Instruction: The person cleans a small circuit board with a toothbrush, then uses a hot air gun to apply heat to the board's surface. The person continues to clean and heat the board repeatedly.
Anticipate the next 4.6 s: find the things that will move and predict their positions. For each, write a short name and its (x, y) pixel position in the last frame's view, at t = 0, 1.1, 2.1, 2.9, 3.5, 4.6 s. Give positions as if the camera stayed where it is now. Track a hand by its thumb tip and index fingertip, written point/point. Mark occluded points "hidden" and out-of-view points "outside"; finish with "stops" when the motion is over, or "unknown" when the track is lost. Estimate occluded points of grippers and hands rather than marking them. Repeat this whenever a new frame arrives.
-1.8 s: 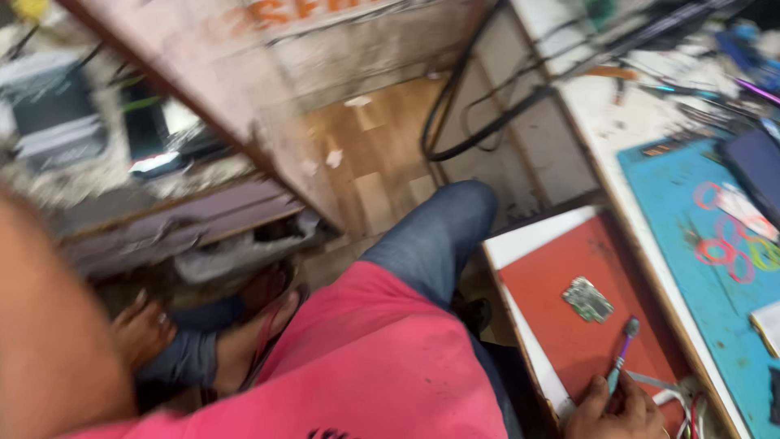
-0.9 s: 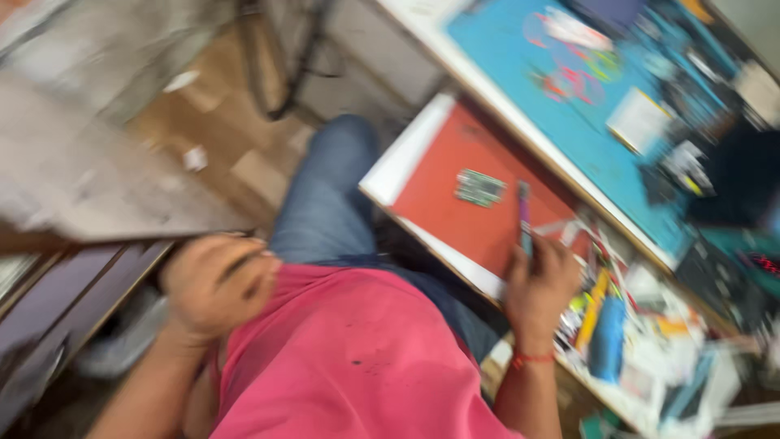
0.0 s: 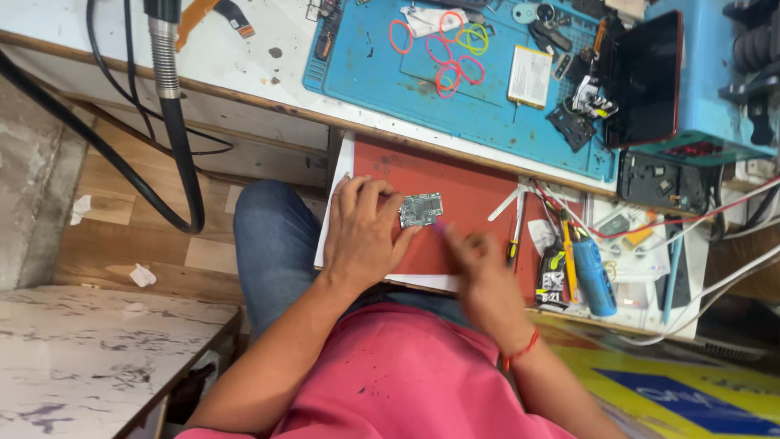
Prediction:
purple and teal toothbrush: (445, 234) (451, 200) (435, 215) (446, 217) (453, 219) (435, 224)
small green circuit board: (420, 210) (419, 208) (417, 219) (417, 219) (421, 226) (419, 218)
left hand: (416, 230)/(401, 196) (412, 230)/(401, 197) outside (475, 291)/(462, 237) (416, 247)/(405, 209) (410, 242)/(399, 206)
right hand: (459, 262)/(444, 225) (469, 253)/(452, 212) (450, 249)/(439, 221) (452, 298)/(441, 277) (475, 263)/(460, 225) (454, 265)/(431, 229)

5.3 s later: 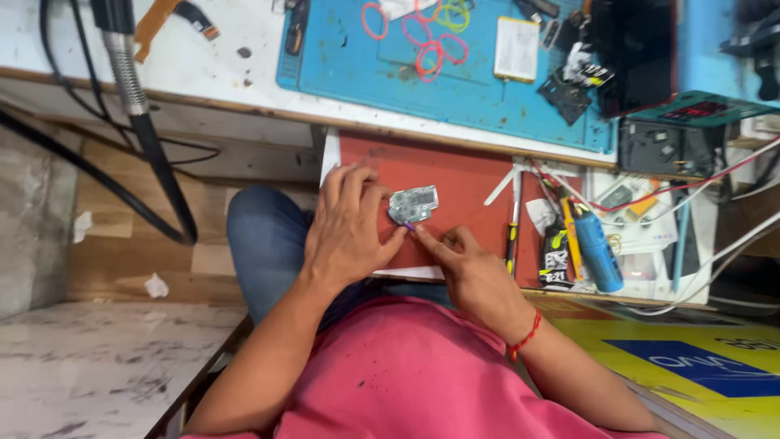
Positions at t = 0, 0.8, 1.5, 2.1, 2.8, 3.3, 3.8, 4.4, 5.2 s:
purple and teal toothbrush: (412, 228) (427, 204) (436, 226) (415, 227) (417, 224) (443, 203) (440, 197) (440, 226) (439, 205)
right hand: (458, 258)/(429, 220) (461, 256)/(431, 219) (467, 252)/(441, 210) (458, 253)/(432, 218) (460, 255)/(432, 217) (466, 243)/(441, 205) (470, 250)/(440, 211) (467, 262)/(449, 217) (462, 260)/(435, 224)

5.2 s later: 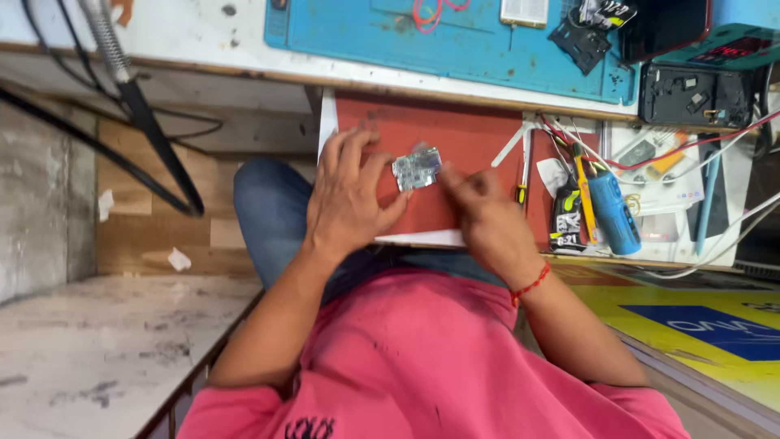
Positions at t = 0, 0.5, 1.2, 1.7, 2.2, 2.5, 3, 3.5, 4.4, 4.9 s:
purple and teal toothbrush: (439, 167) (423, 216) (431, 187) (425, 196) (431, 188) (446, 159) (433, 175) (423, 184) (443, 162) (446, 162)
small green circuit board: (417, 169) (415, 201) (418, 174) (427, 174) (423, 172) (417, 173) (417, 167) (423, 167) (416, 170) (421, 175)
left hand: (405, 201)/(387, 165) (404, 225)/(387, 186) (410, 200)/(390, 163) (416, 198)/(396, 148) (409, 197)/(393, 158) (408, 196)/(390, 161) (407, 195)/(390, 159) (409, 199)/(390, 155) (413, 194)/(396, 159) (413, 198)/(396, 164)
right hand: (463, 225)/(435, 188) (469, 240)/(437, 201) (455, 216)/(432, 182) (474, 220)/(441, 184) (464, 213)/(439, 174) (467, 215)/(443, 177) (458, 215)/(434, 182) (455, 233)/(429, 187) (473, 210)/(446, 174) (472, 211)/(446, 177)

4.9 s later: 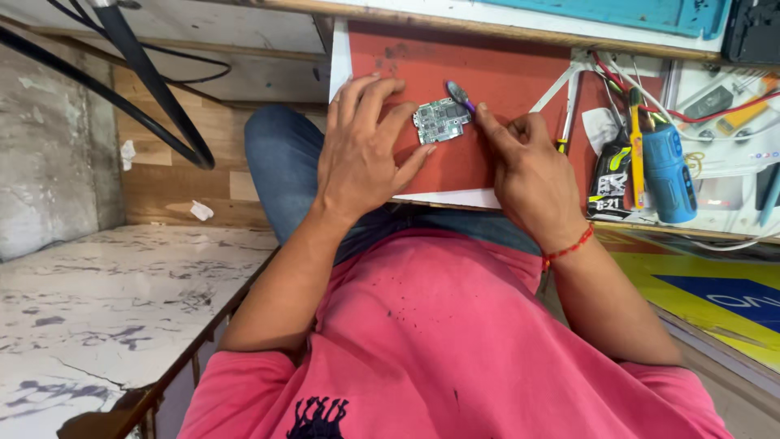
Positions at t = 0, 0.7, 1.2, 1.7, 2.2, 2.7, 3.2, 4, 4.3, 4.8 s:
purple and teal toothbrush: (470, 107) (469, 104) (448, 137) (440, 143) (454, 141) (468, 112) (447, 133) (473, 114) (438, 152) (447, 138)
left hand: (430, 148)/(413, 107) (428, 148)/(411, 105) (425, 148)/(410, 105) (428, 145)/(410, 105) (428, 148)/(411, 106) (426, 147)/(411, 103) (424, 149)/(402, 80) (431, 155)/(411, 111) (427, 157)/(404, 113) (434, 149)/(402, 107)
right hand: (497, 166)/(470, 125) (498, 170)/(467, 131) (481, 170)/(455, 124) (485, 176)/(458, 133) (492, 171)/(468, 127) (493, 166)/(469, 120) (480, 182)/(452, 130) (500, 182)/(469, 137) (488, 184)/(458, 140) (491, 178)/(459, 133)

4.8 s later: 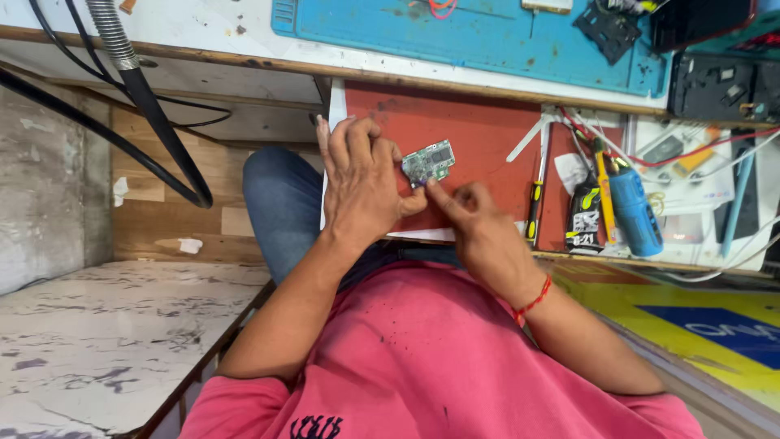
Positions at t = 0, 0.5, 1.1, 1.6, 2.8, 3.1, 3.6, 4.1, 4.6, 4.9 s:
purple and teal toothbrush: (429, 180) (445, 170) (440, 177) (419, 177) (422, 186) (435, 170) (442, 152) (445, 164) (441, 175) (418, 192)

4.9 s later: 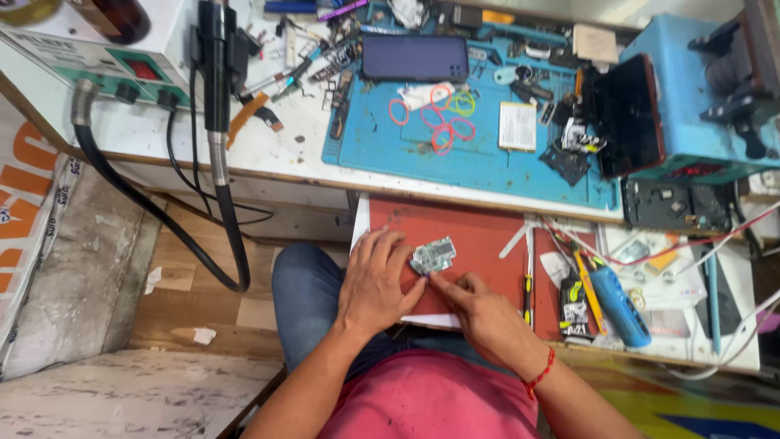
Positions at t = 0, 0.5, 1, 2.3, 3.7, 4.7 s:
purple and teal toothbrush: (428, 274) (432, 278) (430, 267) (451, 238) (446, 235) (476, 259)
right hand: (465, 296)/(439, 262) (473, 299)/(443, 265) (467, 297)/(439, 258) (470, 285)/(448, 249) (469, 286)/(443, 251) (474, 296)/(486, 269)

